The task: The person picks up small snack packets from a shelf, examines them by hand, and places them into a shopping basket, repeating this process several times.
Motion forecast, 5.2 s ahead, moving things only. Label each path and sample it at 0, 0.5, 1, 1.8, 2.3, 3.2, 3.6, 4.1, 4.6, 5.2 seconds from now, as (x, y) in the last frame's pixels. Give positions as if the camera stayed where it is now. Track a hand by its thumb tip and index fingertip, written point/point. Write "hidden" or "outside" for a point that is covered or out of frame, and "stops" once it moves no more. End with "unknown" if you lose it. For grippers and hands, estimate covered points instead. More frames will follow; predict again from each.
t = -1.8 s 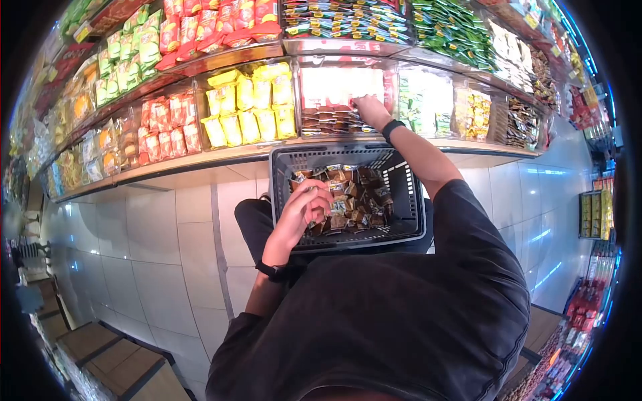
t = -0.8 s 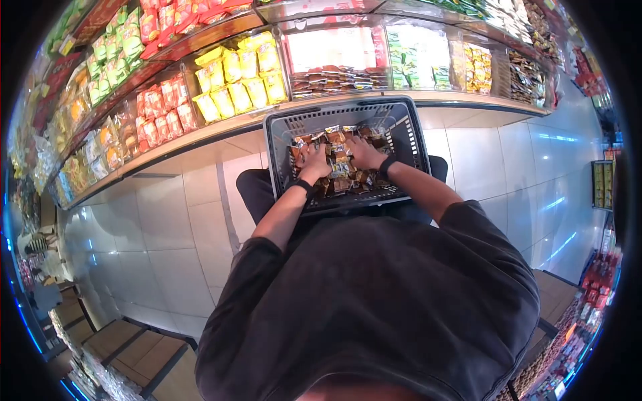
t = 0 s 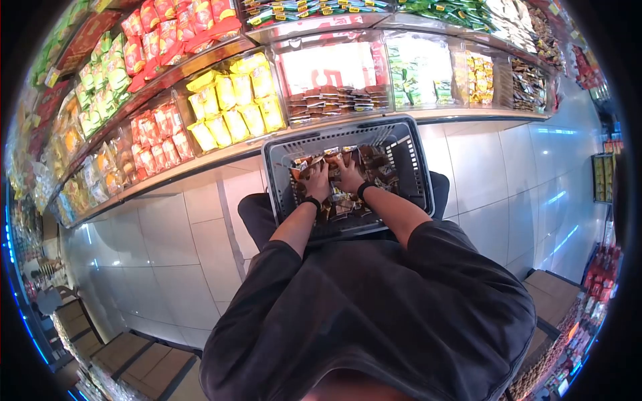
brown snack packet: hidden hidden hidden (348, 182) (363, 183) (347, 222) (352, 222) (341, 182) (349, 173) (357, 83)
handful of brown snack packets: (319, 166) (324, 164) (329, 161) (325, 186) (327, 192) (310, 209) (311, 212) (302, 202) (302, 195) (291, 202)
left hand: (326, 183)/(324, 162) (326, 175)/(327, 161) (333, 159)/(328, 155) (351, 191)/(344, 182) (356, 196)/(350, 178) (344, 210)/(338, 196) (347, 207)/(338, 199) (341, 197)/(317, 180) (330, 197)/(316, 186) (315, 199)/(302, 190)
right hand: (337, 186)/(337, 157) (331, 186)/(331, 167) (366, 167)/(366, 167) (374, 179)/(364, 176) (368, 193)/(359, 180) (366, 235)/(370, 245) (370, 231)/(378, 243) (350, 202)/(357, 191) (356, 167)/(356, 159) (364, 85)/(358, 80)

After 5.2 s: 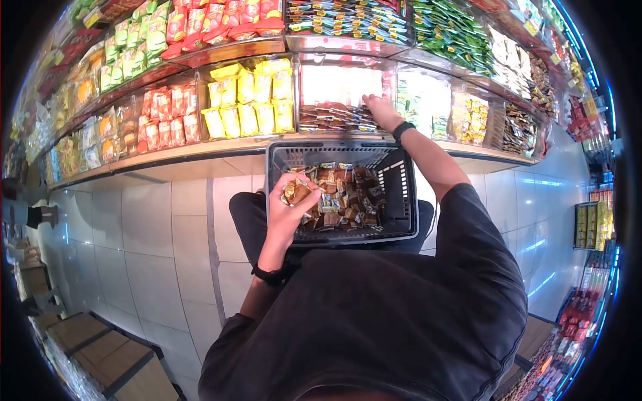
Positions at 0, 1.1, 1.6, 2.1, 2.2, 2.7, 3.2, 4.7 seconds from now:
brown snack packet: hidden (338, 183) (338, 202) (338, 180) (340, 180) (351, 152) (371, 103) hidden
handful of brown snack packets: (296, 191) (303, 192) (307, 188) (321, 189) (319, 189) (307, 190) (298, 188) (284, 205)
left hand: (319, 193)/(308, 183) (328, 191)/(323, 180) (333, 186)/(326, 182) (348, 189)/(341, 161) (346, 187)/(342, 162) (320, 181)/(326, 168) (307, 178)/(315, 170) (278, 179)/(285, 177)
right hand: (371, 108)/(367, 102) (349, 195)/(350, 193) (343, 221)/(347, 214) (348, 205)/(354, 198) (346, 210)/(352, 199) (363, 150)/(366, 142) (376, 108)/(375, 107) (304, 216)/(299, 189)

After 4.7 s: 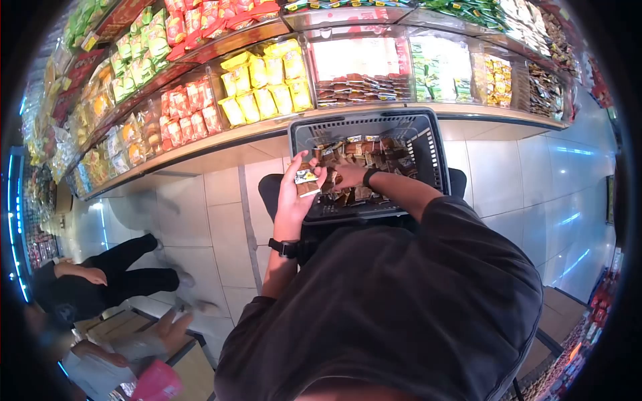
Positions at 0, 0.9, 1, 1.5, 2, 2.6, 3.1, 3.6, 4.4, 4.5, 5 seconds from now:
brown snack packet: hidden (354, 154) (357, 154) (368, 150) (356, 163) (367, 150) (351, 164) (346, 163) (325, 76) (323, 78) hidden
handful of brown snack packets: (307, 181) (310, 181) (323, 181) (339, 182) (340, 186) (332, 178) (338, 189) (327, 185) (308, 178) (307, 179) (309, 184)
left hand: (298, 156)/(305, 154) (300, 158)/(312, 163) (312, 154)/(327, 163) (349, 168)/(352, 158) (357, 170)/(360, 166) (340, 154)/(344, 161) (350, 166)/(355, 159) (349, 182)/(342, 169) (326, 173)/(321, 165) (324, 173)/(320, 165) (304, 159)/(320, 146)
right hand: (334, 192)/(328, 165) (355, 165)/(350, 161) (356, 163)/(348, 159) (366, 153)/(367, 151) (362, 162)/(362, 159) (375, 160)/(381, 157) (365, 158)/(368, 158) (352, 154)/(355, 157) (333, 76)/(326, 71) (328, 78)/(323, 73) (325, 114)/(326, 118)

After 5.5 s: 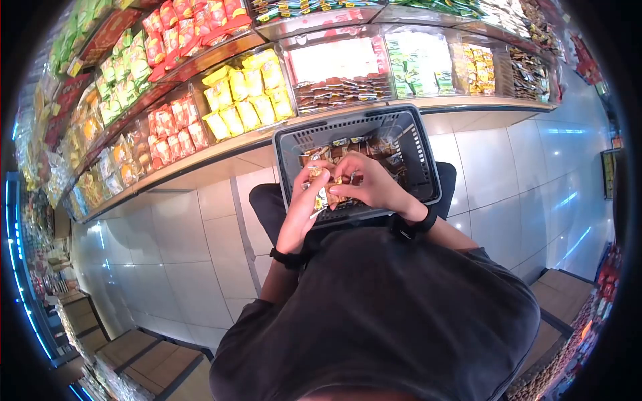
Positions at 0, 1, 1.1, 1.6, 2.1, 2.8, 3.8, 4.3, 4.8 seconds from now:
brown snack packet: (338, 188) (303, 72) (304, 92) (327, 160) (301, 75) (296, 83) hidden hidden hidden
brown snack packet: hidden hidden hidden hidden hidden hidden (334, 167) (332, 186) (336, 176)
handful of brown snack packets: (320, 190) (300, 182) (298, 182) (302, 179) (287, 186) (287, 183) (310, 176) (297, 180) (291, 183)
left hand: (325, 169)/(330, 166) (302, 167)/(304, 164) (285, 157)/(297, 156) (310, 166)/(303, 157) (294, 173)/(289, 169) (279, 167)/(284, 163) (312, 155)/(315, 159) (314, 174)/(305, 168) (299, 162)/(293, 163)
right hand: (334, 193)/(340, 178) (311, 74)/(308, 69) (317, 91)/(313, 88) (335, 156)/(331, 151) (305, 77)/(304, 76) (295, 80)/(294, 74) (346, 174)/(359, 176) (356, 189)/(357, 193) (349, 187)/(362, 183)

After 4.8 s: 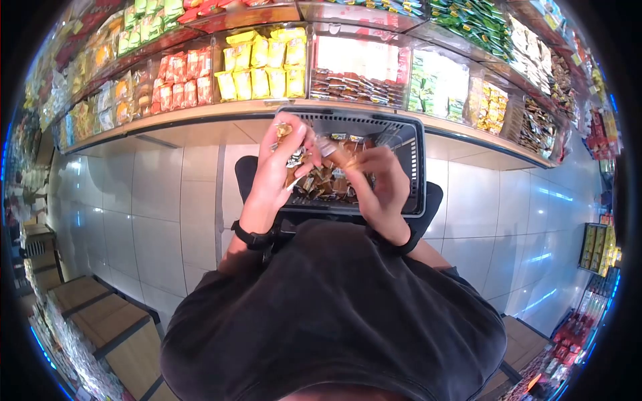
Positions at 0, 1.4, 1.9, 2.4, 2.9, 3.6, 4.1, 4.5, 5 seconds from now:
brown snack packet: (338, 155) (340, 64) (335, 68) hidden hidden hidden hidden hidden hidden
brown snack packet: hidden hidden hidden (328, 140) (330, 155) (342, 160) (344, 139) (341, 155) (358, 59)
handful of brown snack packets: (292, 150) (283, 156) (287, 156) (305, 172) (301, 155) (310, 157) (321, 154) hidden hidden
left hand: (307, 131)/(300, 132) (290, 144)/(288, 143) (288, 141)/(295, 129) (302, 137)/(329, 138) (320, 143)/(317, 151) (332, 150)/(345, 127) (343, 149)/(343, 139) (347, 172)/(341, 157) (319, 157)/(313, 148)
right hand: (349, 169)/(363, 169) (344, 68)/(341, 60) (339, 67)/(337, 60) (322, 153)/(328, 152) (337, 164)/(345, 166) (352, 192)/(346, 182) (361, 147)/(359, 148) (343, 160)/(347, 147) (362, 64)/(362, 57)

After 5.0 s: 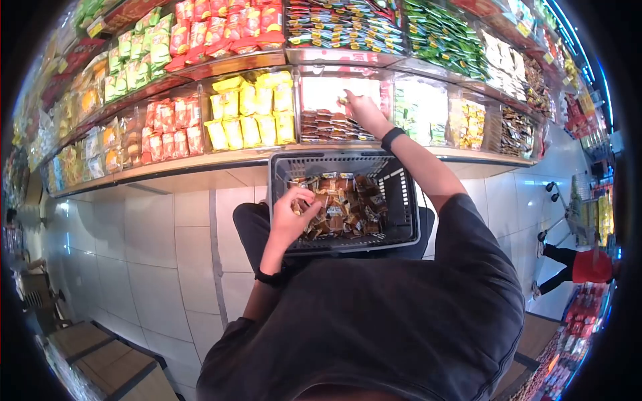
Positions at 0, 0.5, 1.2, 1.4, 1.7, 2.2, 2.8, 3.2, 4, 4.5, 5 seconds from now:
brown snack packet: (299, 206) (297, 204) (301, 214) (316, 215) (320, 208) (329, 204) (361, 221) (363, 222) (331, 191) (355, 107) (350, 113)
left hand: (320, 205)/(313, 197) (316, 203)/(310, 197) (286, 181)/(304, 170) (306, 181)/(325, 166) (328, 194)/(316, 171) (338, 206)/(314, 166) (375, 233)/(352, 181) (374, 237)/(352, 184) (323, 194)/(338, 196) (294, 188)/(300, 185) (294, 189)/(300, 187)
right hand: (348, 105)/(348, 98) (341, 115)/(338, 113) (321, 200)/(313, 218) (325, 215)/(320, 220) (337, 213)/(339, 211) (342, 216)/(345, 200) (362, 195)/(356, 183) (361, 195)/(357, 183) (339, 192)/(335, 179) (362, 109)/(361, 104) (353, 113)/(349, 109)

